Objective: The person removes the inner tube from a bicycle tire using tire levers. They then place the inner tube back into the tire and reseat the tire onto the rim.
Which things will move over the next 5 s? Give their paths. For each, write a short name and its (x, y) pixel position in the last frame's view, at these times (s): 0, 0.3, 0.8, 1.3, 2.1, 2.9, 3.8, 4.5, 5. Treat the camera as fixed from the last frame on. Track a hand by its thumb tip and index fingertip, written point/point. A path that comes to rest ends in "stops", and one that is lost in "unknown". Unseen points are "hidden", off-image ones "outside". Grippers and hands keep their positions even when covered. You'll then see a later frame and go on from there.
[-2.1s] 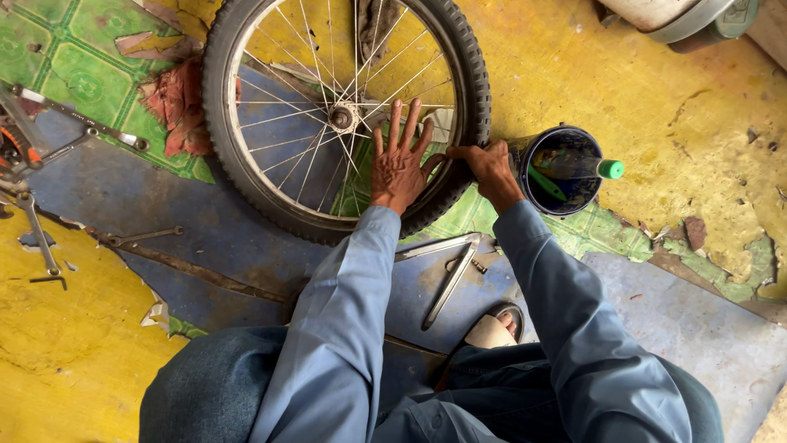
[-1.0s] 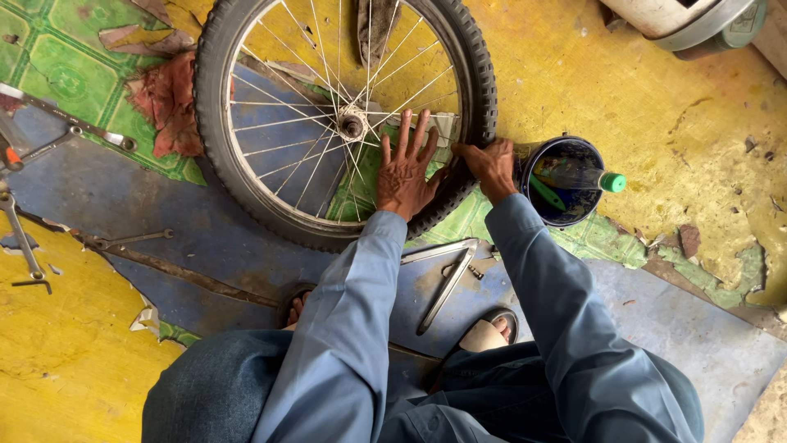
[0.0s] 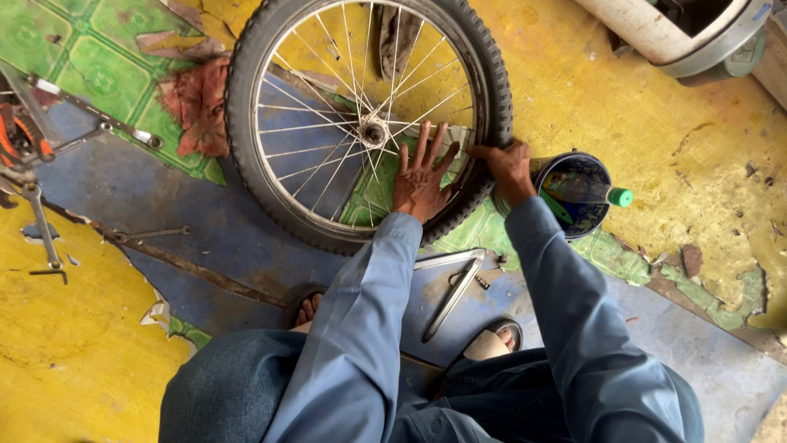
spoked bicycle wheel with knobby black tire: (370, 127) (369, 127) (371, 128) (372, 130) (376, 128) (391, 120) (372, 128) (387, 138) (395, 149)
flat metal tire lever: (446, 260) (446, 260) (446, 260) (446, 260) (446, 260) (446, 260) (437, 262) (407, 274) (529, 280)
left hand: (453, 188)/(458, 140) (458, 185)/(459, 141) (453, 189)/(459, 141) (451, 192)/(460, 142) (462, 234)/(451, 184) (322, 39)/outside (333, 70)/(310, 29) (368, 72)/(335, 38) (422, 94)/(388, 63)
right hand: (474, 144)/(489, 133) (479, 114)/(478, 119) (484, 126)/(497, 127) (484, 126)/(501, 126) (476, 98)/(513, 94) (427, 219)/(443, 219) (409, 270)/(415, 252) (399, 248)/(385, 248) (503, 265)/(488, 212)

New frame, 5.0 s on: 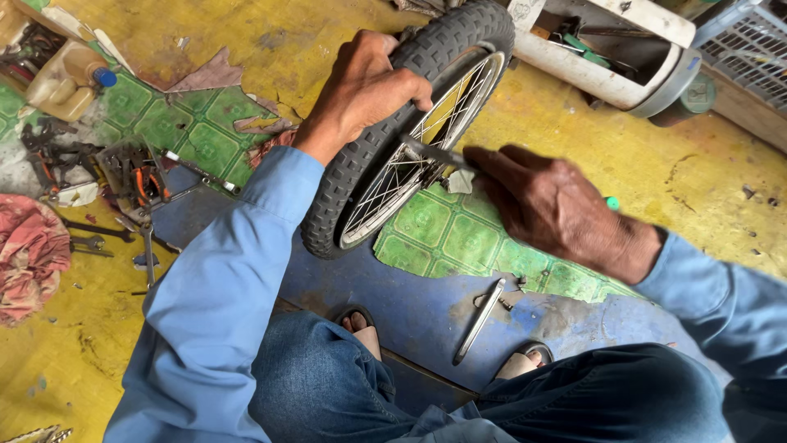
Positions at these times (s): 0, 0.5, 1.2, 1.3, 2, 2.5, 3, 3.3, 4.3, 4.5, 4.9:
spoked bicycle wheel with knobby black tire: (409, 135) (412, 138) (417, 135) (415, 134) (411, 133) (420, 131) (422, 129) (429, 131) (448, 121) (454, 118) (467, 116)
flat metal tire lever: (486, 170) (526, 151) (522, 148) (519, 149) (498, 209) (445, 301) stops
left hand: (422, 97)/(402, 86) (429, 102)/(409, 89) (396, 145)/(368, 124) (393, 138)/(370, 125) (378, 131)/(371, 127) (398, 120)/(384, 114) (403, 110)/(389, 111) (419, 120)/(402, 116) (420, 121)/(378, 80) (414, 140)/(374, 99) (413, 127)/(387, 134)
right hand: (480, 188)/(467, 157) (489, 166)/(464, 123) (483, 166)/(455, 107) (481, 163)/(452, 108) (496, 200)/(474, 202) (453, 173)/(452, 166) (428, 113)/(419, 126) (426, 106)/(415, 125) (440, 104)/(438, 113) (454, 94)/(453, 109) (484, 84)/(479, 99)

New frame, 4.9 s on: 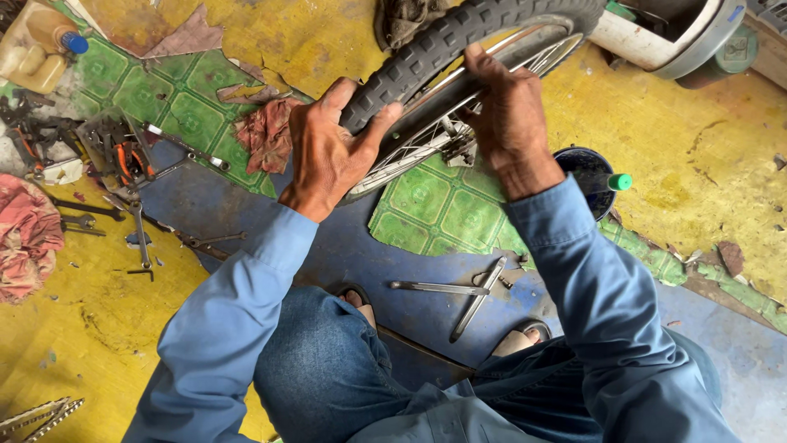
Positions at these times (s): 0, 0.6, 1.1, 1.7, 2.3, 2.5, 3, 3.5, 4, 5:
spoked bicycle wheel with knobby black tire: (457, 92) (440, 91) (443, 93) (445, 94) (450, 95) (467, 94) (469, 91) (470, 88) (480, 87) (489, 95)
left hand: (395, 107)/(367, 114) (401, 97)/(374, 104) (406, 105)/(373, 111) (403, 110)/(367, 104) (397, 125)/(371, 89) (397, 163)/(352, 95) (402, 138)/(380, 135) (399, 139)/(383, 133) (397, 137)/(379, 136) (386, 111)/(354, 113)
right hand: (478, 53)/(473, 70) (449, 108)/(443, 109) (426, 90)/(421, 130) (437, 107)/(439, 156) (411, 121)/(420, 124) (437, 102)/(449, 110) (440, 100)/(445, 99) (440, 97)/(443, 104) (449, 97)/(452, 99) (448, 88)/(450, 95)

